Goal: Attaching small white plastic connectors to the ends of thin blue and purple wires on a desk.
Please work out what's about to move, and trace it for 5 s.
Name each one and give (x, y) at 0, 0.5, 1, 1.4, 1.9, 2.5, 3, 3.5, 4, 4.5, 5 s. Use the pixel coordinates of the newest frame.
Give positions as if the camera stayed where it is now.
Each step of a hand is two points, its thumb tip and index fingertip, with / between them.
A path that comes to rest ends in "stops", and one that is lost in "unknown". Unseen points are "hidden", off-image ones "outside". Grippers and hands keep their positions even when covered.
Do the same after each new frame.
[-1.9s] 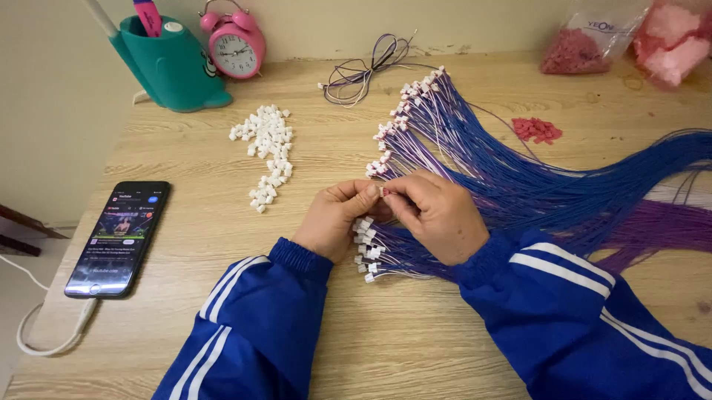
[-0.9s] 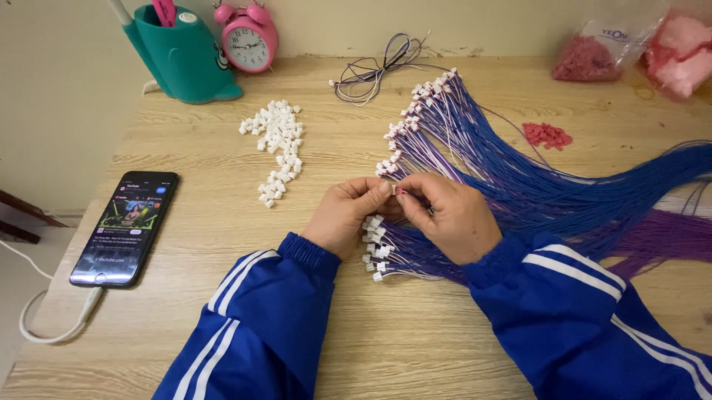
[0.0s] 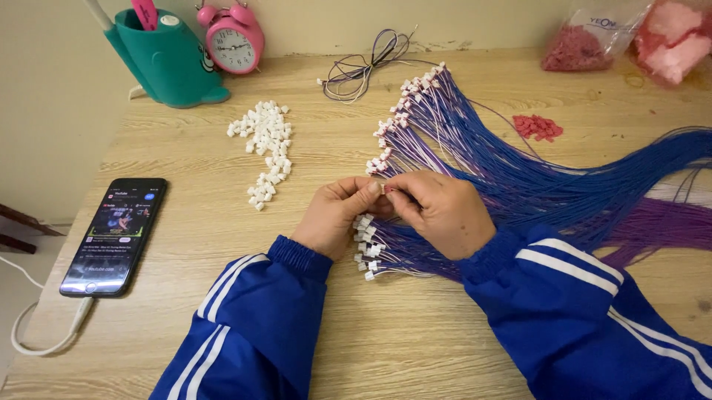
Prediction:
wired white connector: hidden hidden hidden hidden hidden hidden hidden hidden (371, 199) (385, 183) (374, 183)
left hand: (381, 182)/(386, 188) (380, 183)/(386, 187) (384, 183)/(388, 190) (384, 183)/(389, 187) (382, 179)/(387, 186) (382, 179)/(387, 184) (379, 176)/(383, 179) (373, 177)/(384, 168) stops
right hand: (391, 189)/(386, 186) (386, 188)/(386, 188) (392, 190)/(384, 186) (390, 194)/(382, 189) (385, 192)/(379, 180) (392, 186)/(385, 186) (398, 183)/(388, 181) (391, 222)/(390, 217) (397, 203)/(407, 205) (401, 195)/(406, 197) (551, 139)/(551, 131)

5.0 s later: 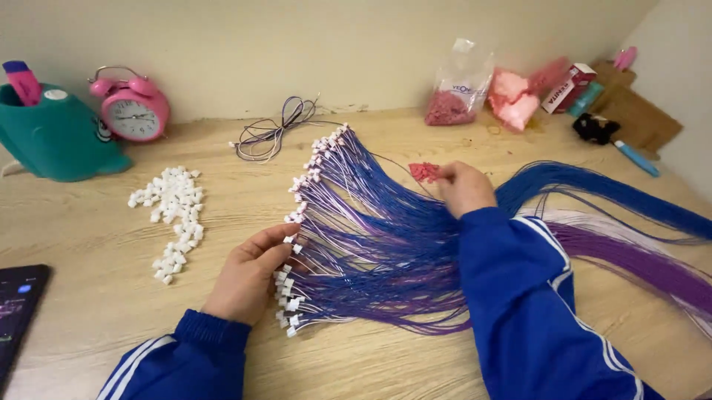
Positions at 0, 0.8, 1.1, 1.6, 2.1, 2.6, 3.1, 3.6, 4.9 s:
small red clip: hidden hidden hidden (311, 236) (305, 244) (303, 242) (296, 243) (299, 242) hidden
left hand: (295, 248)/(301, 226) (295, 242)/(302, 230) (295, 241)/(303, 231) (299, 243)/(304, 231) (300, 246)/(302, 230) (309, 241)/(304, 228) (304, 243)/(298, 229) (296, 234)/(298, 229) (300, 238)/(294, 223)
right hand: (441, 181)/(440, 174) (443, 179)/(450, 184) (428, 166)/(432, 157) (322, 244)/(315, 236) (309, 252)/(299, 231) (308, 250)/(292, 232) (304, 251)/(294, 242) (305, 245)/(300, 238) (298, 250)/(296, 244)

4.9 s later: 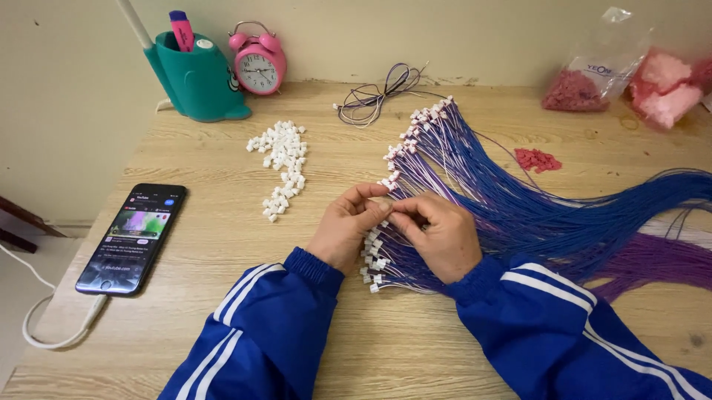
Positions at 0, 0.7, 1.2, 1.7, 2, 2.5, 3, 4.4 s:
wired white connector: (390, 207) (390, 206) (410, 187) hidden hidden hidden hidden hidden
wired white connector: hidden hidden hidden (387, 217) (391, 211) (394, 208) (395, 207) (400, 202)
left hand: (391, 203)/(387, 188) (389, 201)/(383, 184) (386, 213)/(386, 186) (384, 212)/(387, 185) (390, 213)/(395, 198) (390, 211)/(394, 204) (391, 209)/(396, 202) (402, 206)/(400, 201)
right hand: (392, 213)/(391, 206) (395, 210)/(391, 205) (420, 197)/(417, 188) (396, 227)/(401, 223) (399, 218)/(398, 219) (515, 159)/(516, 154) (541, 171)/(535, 172) (405, 192)/(403, 201)

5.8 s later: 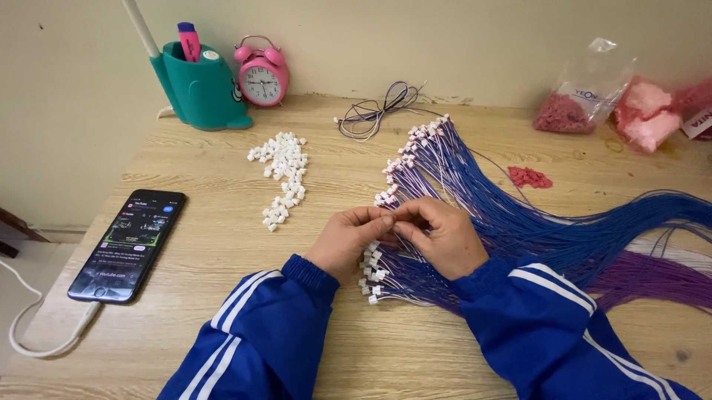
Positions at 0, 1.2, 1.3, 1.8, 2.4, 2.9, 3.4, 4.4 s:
left hand: (393, 219)/(395, 215) (391, 223)/(389, 206) (391, 223)/(391, 208) (391, 221)/(388, 204) (389, 219)/(386, 201) (394, 220)/(392, 203) (388, 219)/(385, 202) (376, 200)/(385, 194)
right hand: (394, 223)/(394, 214) (391, 231)/(398, 226) (394, 230)/(397, 225) (395, 228)/(394, 223) (392, 228)/(393, 222) (394, 228)/(392, 220) (399, 225)/(391, 218) (390, 247)/(387, 244)

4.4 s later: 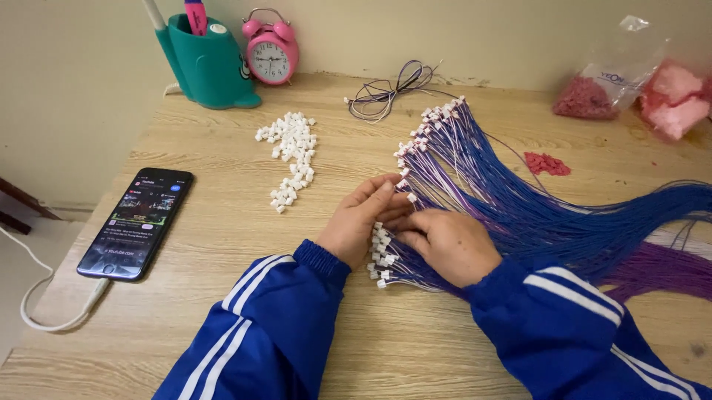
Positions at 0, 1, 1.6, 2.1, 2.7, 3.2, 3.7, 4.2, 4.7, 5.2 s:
left hand: (388, 183)/(396, 178) (398, 201)/(401, 198) (392, 200)/(402, 193) (395, 204)/(404, 195) (401, 207)/(406, 195) (409, 200)/(409, 192) (403, 200)/(406, 197) (401, 199)/(403, 198) (398, 199)/(403, 192) (401, 199)/(402, 190)
right hand: (401, 231)/(398, 228) (459, 180)/(456, 179) (569, 164)/(567, 164) (559, 165)/(554, 166) (496, 166)/(495, 165) (412, 199)/(407, 190) (413, 203)/(410, 189) (405, 208)/(404, 197) (406, 214)/(410, 207) (408, 210)/(411, 205)

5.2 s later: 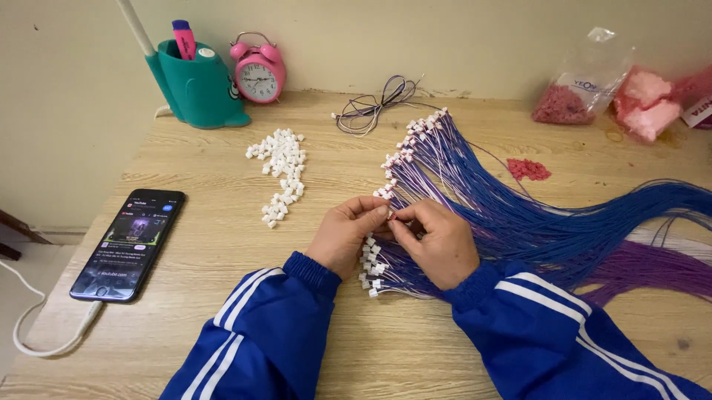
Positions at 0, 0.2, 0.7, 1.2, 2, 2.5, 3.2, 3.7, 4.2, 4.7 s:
left hand: (388, 209)/(389, 200) (388, 209)/(390, 205) (391, 213)/(387, 201) (390, 215)/(385, 198) (390, 216)/(386, 200) (386, 215)/(385, 197) (374, 194)/(385, 189) (378, 210)/(384, 203) (383, 220)/(389, 200) (375, 213)/(373, 195)
right hand: (394, 220)/(396, 215) (394, 220)/(396, 216) (393, 222)/(396, 220) (396, 224)/(396, 223) (395, 220)/(390, 219) (401, 219)/(394, 216) (386, 240)/(383, 236) (405, 223)/(401, 229) (407, 220)/(402, 226) (406, 211)/(407, 218)

